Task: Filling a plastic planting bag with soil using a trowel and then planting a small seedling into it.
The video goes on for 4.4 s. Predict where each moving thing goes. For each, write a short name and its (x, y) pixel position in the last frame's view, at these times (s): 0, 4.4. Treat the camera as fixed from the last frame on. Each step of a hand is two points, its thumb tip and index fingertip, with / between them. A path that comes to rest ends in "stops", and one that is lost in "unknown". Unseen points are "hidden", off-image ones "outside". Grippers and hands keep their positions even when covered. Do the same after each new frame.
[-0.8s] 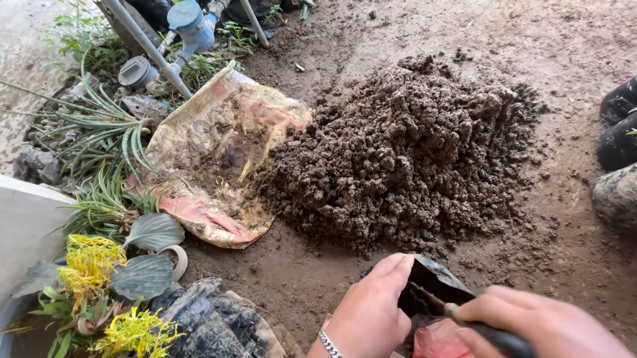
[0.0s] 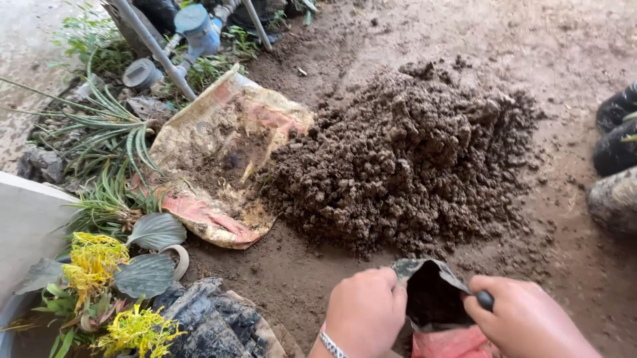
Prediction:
cutting with broad grey-green leaf: (143, 276) outside
left hand: (400, 283)/(389, 304) outside

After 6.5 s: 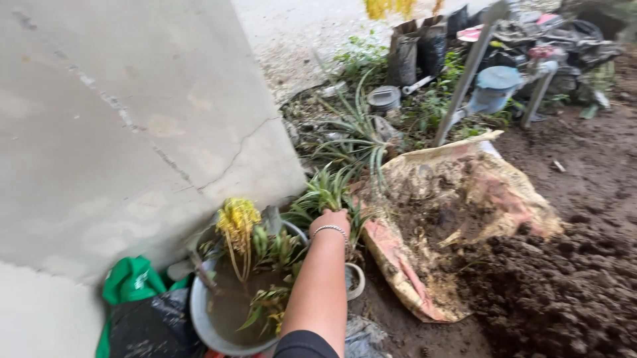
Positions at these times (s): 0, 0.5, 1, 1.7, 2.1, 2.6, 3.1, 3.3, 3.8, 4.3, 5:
striped spider plant seedling: (328, 197) (317, 180) (553, 339) outside outside outside outside outside outside outside outside
left hand: (340, 232)/(346, 209) (313, 207)/(323, 183) outside unknown

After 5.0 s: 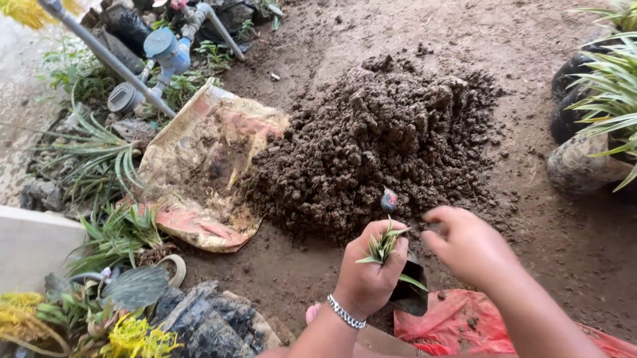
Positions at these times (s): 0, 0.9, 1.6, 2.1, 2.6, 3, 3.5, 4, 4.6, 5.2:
black plastic planting bag: (409, 286) (409, 286) (409, 286) (409, 286) (409, 286) (409, 286) (409, 286) (409, 286) (412, 273) (415, 272)
small trowel with dark handle: (389, 202) (496, 213) (450, 217) (485, 274) (448, 287) (432, 283) (431, 287) (465, 285) (440, 307) (441, 297)
right hand: (424, 236)/(423, 224) (501, 219)/(510, 229) (458, 222)/(457, 225) (498, 283)/(492, 293) (447, 295)/(464, 296) (418, 292)/(426, 280) (427, 307)/(425, 288) (423, 315)/(413, 305) (416, 302)/(420, 301) (414, 295)/(420, 290)

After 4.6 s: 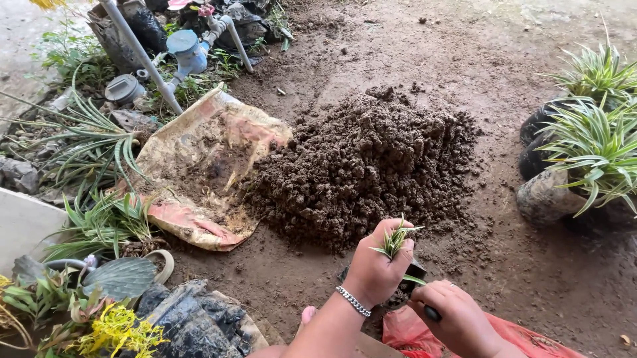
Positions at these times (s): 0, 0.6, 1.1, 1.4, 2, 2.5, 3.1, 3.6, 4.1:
small trowel with dark handle: (433, 310) (434, 301) (458, 267) (434, 263) (423, 247) (457, 247) (449, 281) (436, 264) (437, 270)
right hand: (412, 305)/(416, 304) (411, 297)/(415, 294) (469, 275)/(468, 274) (443, 267)/(444, 269) (430, 253)/(431, 253) (469, 257)/(466, 254) (461, 285)/(462, 279) (422, 264)/(434, 276) (423, 270)/(429, 274)

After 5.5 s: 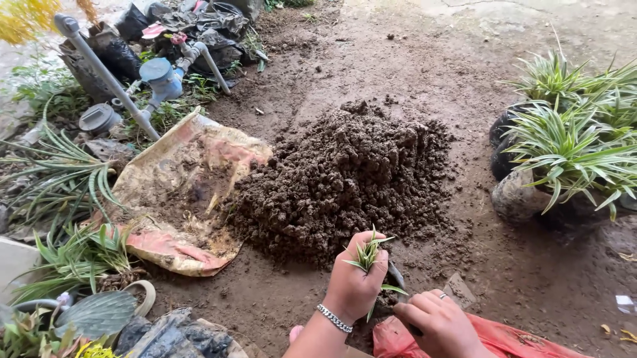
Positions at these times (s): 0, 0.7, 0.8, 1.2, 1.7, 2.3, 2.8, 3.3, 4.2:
small trowel with dark handle: (446, 298) (409, 306) (431, 299) (452, 256) (438, 249) (407, 241) (442, 250) (427, 284) (422, 295)
right hand: (403, 315)/(397, 311) (389, 305)/(392, 306) (397, 304)/(399, 303) (468, 255)/(472, 260) (446, 253)/(449, 255) (413, 245)/(415, 239) (452, 258)/(447, 252) (431, 293)/(439, 282) (413, 305)/(412, 294)

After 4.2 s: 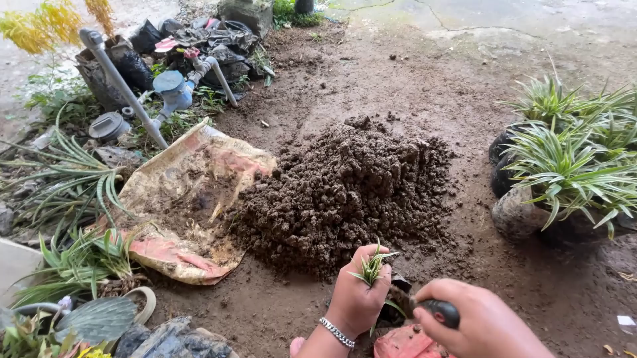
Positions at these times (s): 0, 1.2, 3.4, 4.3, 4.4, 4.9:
small trowel with dark handle: (426, 308) (422, 295) (422, 263) (438, 278) (441, 277) (490, 288)
striped spider plant seedling: (372, 268) (376, 268) (303, 251) (394, 285) (391, 285) (364, 283)
left hand: (389, 269)/(392, 259) (393, 270)/(395, 259) (330, 240)/(378, 211) (397, 297)/(382, 290) (396, 298)/(382, 298) (342, 288)/(344, 289)
right hand: (417, 318)/(416, 307) (414, 307)/(416, 304) (432, 269)/(431, 266) (448, 288)/(441, 280) (451, 287)/(447, 278) (486, 299)/(472, 283)

